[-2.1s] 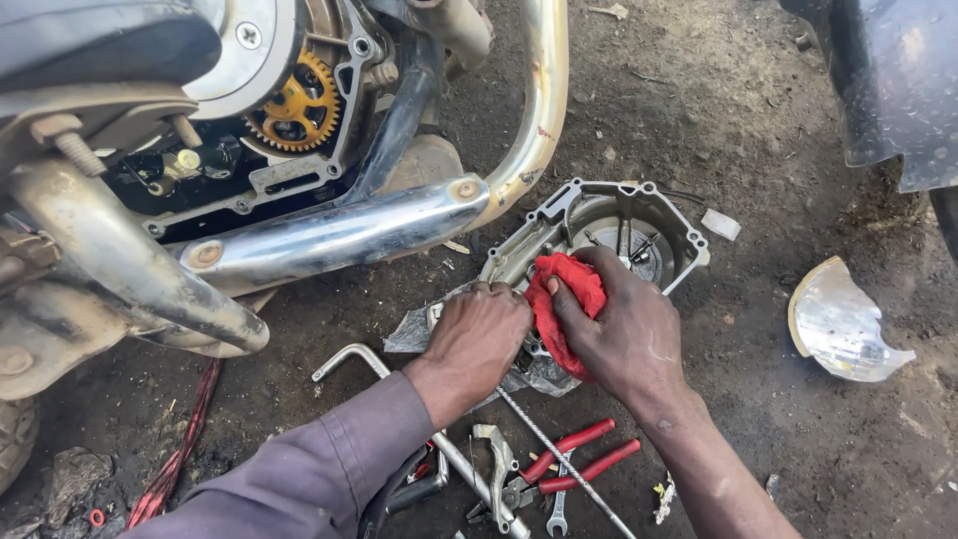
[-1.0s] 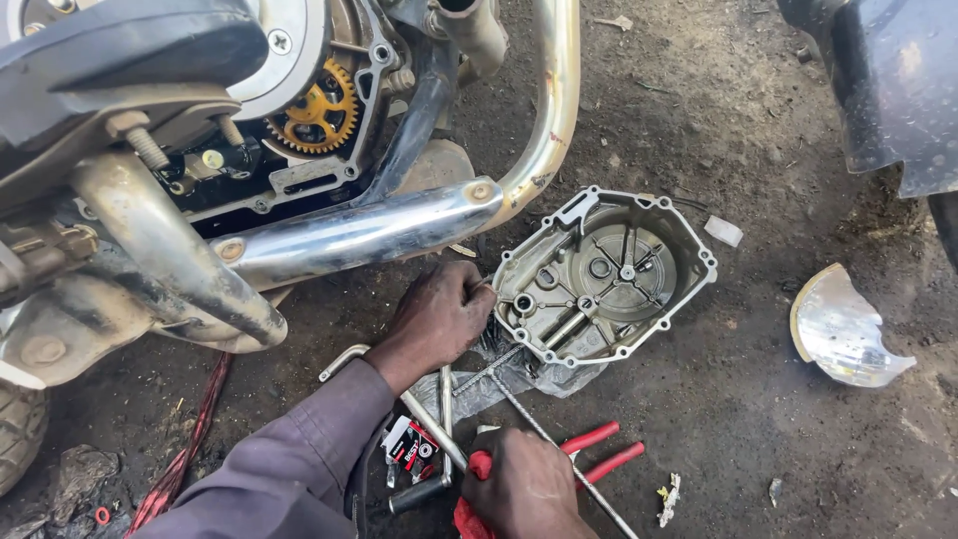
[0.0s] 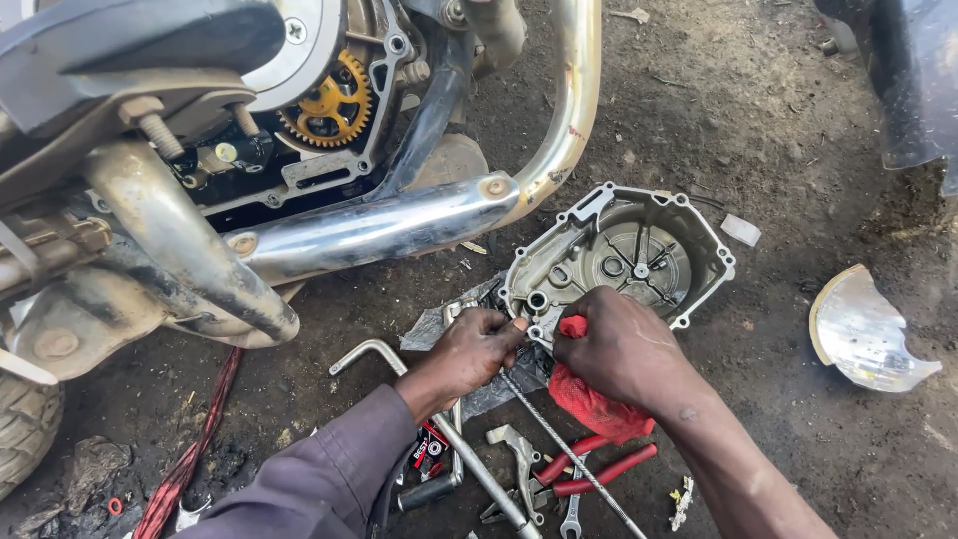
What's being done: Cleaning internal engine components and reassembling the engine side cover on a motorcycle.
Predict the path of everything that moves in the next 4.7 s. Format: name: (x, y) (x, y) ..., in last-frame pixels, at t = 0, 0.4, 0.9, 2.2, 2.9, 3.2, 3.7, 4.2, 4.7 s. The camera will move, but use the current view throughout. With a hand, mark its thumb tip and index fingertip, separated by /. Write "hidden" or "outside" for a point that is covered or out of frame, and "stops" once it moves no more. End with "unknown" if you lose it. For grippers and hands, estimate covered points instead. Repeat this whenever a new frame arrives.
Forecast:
red cloth rag: (593, 404) (585, 403) (574, 396) (544, 359) (491, 320) (493, 327) (507, 358) (515, 434) (515, 418)
left hand: (520, 315)/(510, 353) (528, 312)/(515, 348) (527, 313)/(515, 350) (482, 319)/(488, 320) (518, 377)/(513, 353) (520, 365)/(535, 341) (495, 285)/(532, 303) (580, 395)/(519, 348) (495, 316)/(501, 313)
right hand: (563, 351)/(562, 356) (561, 347)/(558, 344) (557, 346)/(558, 348) (537, 298)/(559, 292) (520, 327)/(514, 313) (532, 337)/(532, 323) (561, 286)/(549, 320) (665, 268)/(663, 272) (646, 247)/(637, 263)

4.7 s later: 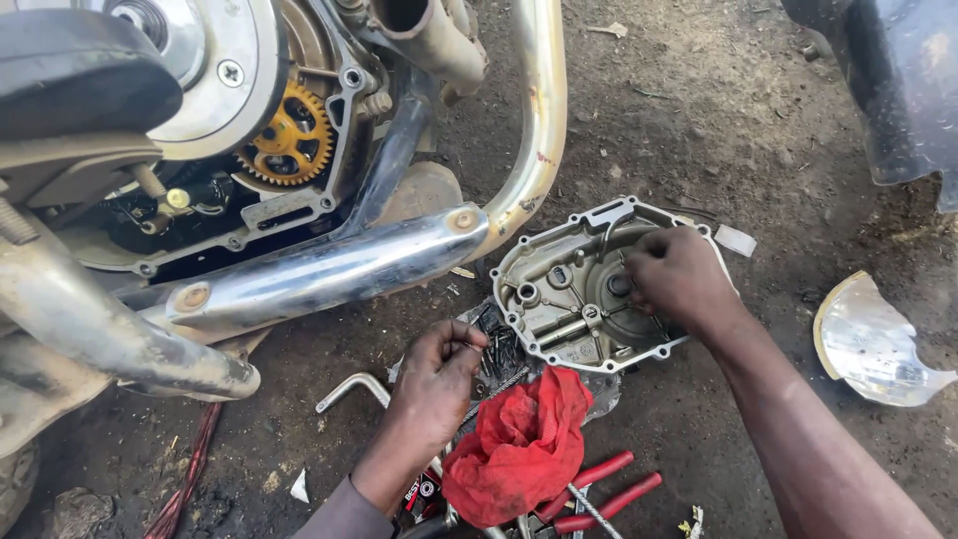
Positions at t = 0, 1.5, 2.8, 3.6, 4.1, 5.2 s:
small round bearing: hidden (494, 220) hidden outside outside outside
right hand: (631, 268)/(623, 284) (500, 273)/(554, 253) unknown

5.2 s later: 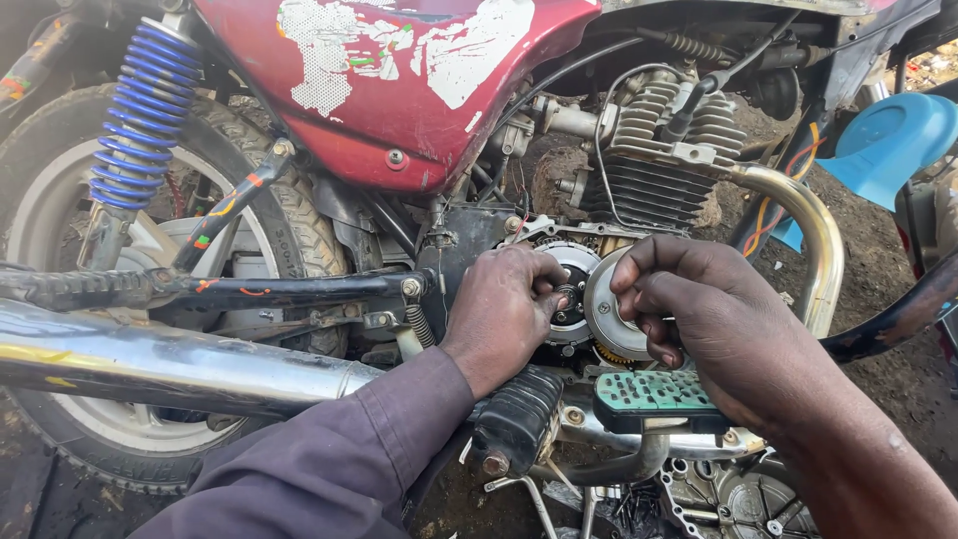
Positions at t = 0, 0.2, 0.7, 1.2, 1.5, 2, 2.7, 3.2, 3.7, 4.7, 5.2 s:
silver engine side cover: (730, 499) (730, 499) (730, 499) (730, 499) (730, 499) (730, 499) (730, 499) (730, 499) (730, 499) (770, 487) (753, 479)
left hand: (564, 301)/(566, 287) (561, 302)/(558, 302) (563, 299)/(564, 293) (624, 294)/(619, 277) (597, 291)/(598, 276) (573, 318)/(574, 298) (559, 306)/(568, 302) (562, 306)/(580, 286) (570, 272)/(575, 267) (541, 240)/(550, 245) (547, 233)/(551, 243)
right hand: (640, 305)/(618, 293) (647, 307)/(622, 291) (644, 328)/(621, 302) (602, 269)/(629, 268) (606, 253)/(590, 281) (624, 270)/(611, 268) (625, 268)/(605, 269) (658, 287)/(647, 267) (784, 368)/(783, 385) (661, 527)/(689, 513) (677, 503)/(693, 506)

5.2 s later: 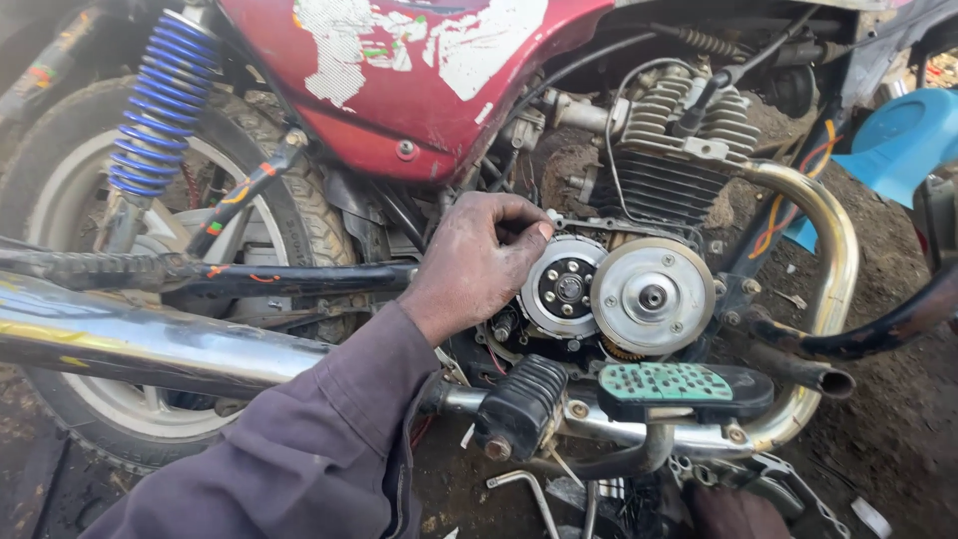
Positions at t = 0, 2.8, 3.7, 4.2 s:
silver engine side cover: (756, 482) (923, 188) (633, 268) (640, 264)
left hand: (549, 226)/(553, 236) (593, 231)/(574, 90) (481, 163)/(568, 157) (462, 183)/(543, 168)

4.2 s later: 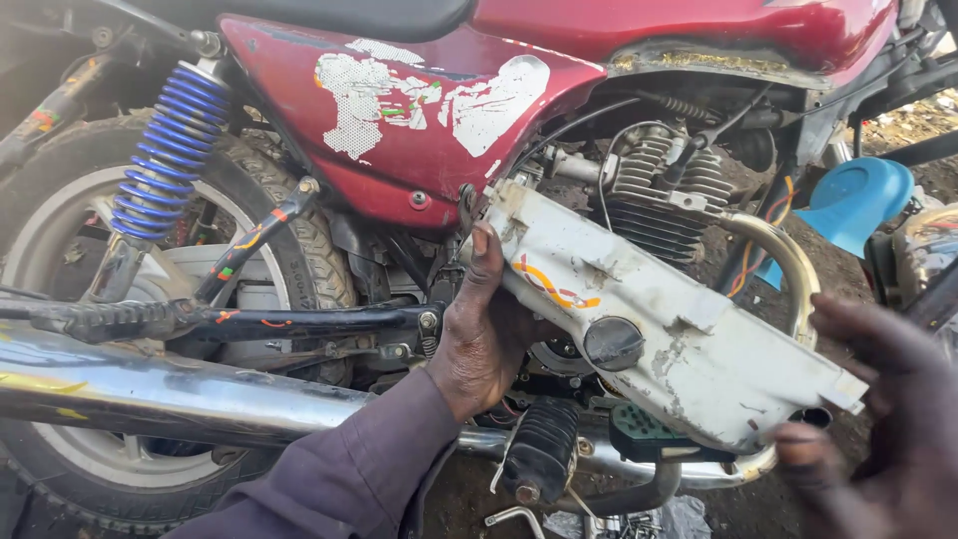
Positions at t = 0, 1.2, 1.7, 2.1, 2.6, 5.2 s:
silver engine side cover: (659, 322) (700, 254) (669, 264) (648, 292) (631, 312) (632, 305)
left hand: (483, 238)/(549, 219) (495, 245)/(517, 295) (481, 247)/(484, 353) (494, 263)/(474, 372) (488, 275)/(468, 381) (520, 279)/(505, 324)
right hand: (805, 423)/(836, 306) (882, 294)/(804, 217) (840, 246)/(757, 220) (793, 244)/(715, 252) (755, 251)/(690, 296) (704, 455)/(723, 454)

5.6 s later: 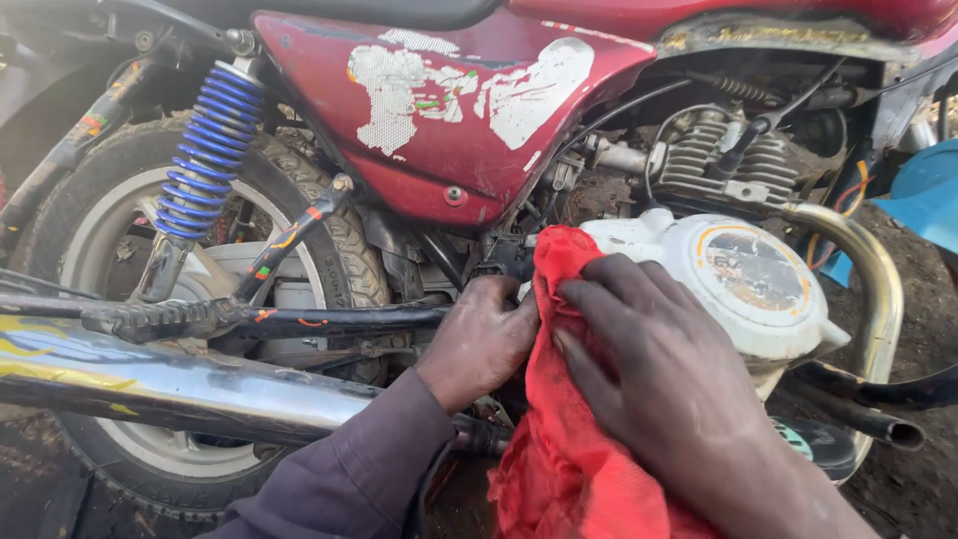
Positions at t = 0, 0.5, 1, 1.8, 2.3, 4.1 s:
red cloth rag: (561, 434) (559, 430) (570, 433) (557, 451) (588, 432) (584, 429)
silver engine side cover: (711, 292) (705, 286) (708, 281) (692, 289) (631, 268) (674, 308)
left hand: (551, 291)/(508, 324) (554, 278)/(504, 326) (556, 274)/(509, 326) (556, 274)/(521, 334) (555, 272)/(517, 328) (543, 279)/(499, 326)
right hand: (571, 336)/(570, 300) (574, 337)/(597, 316) (585, 338)/(609, 332) (614, 381)/(567, 329) (714, 310)/(672, 291) (595, 515)/(614, 470)

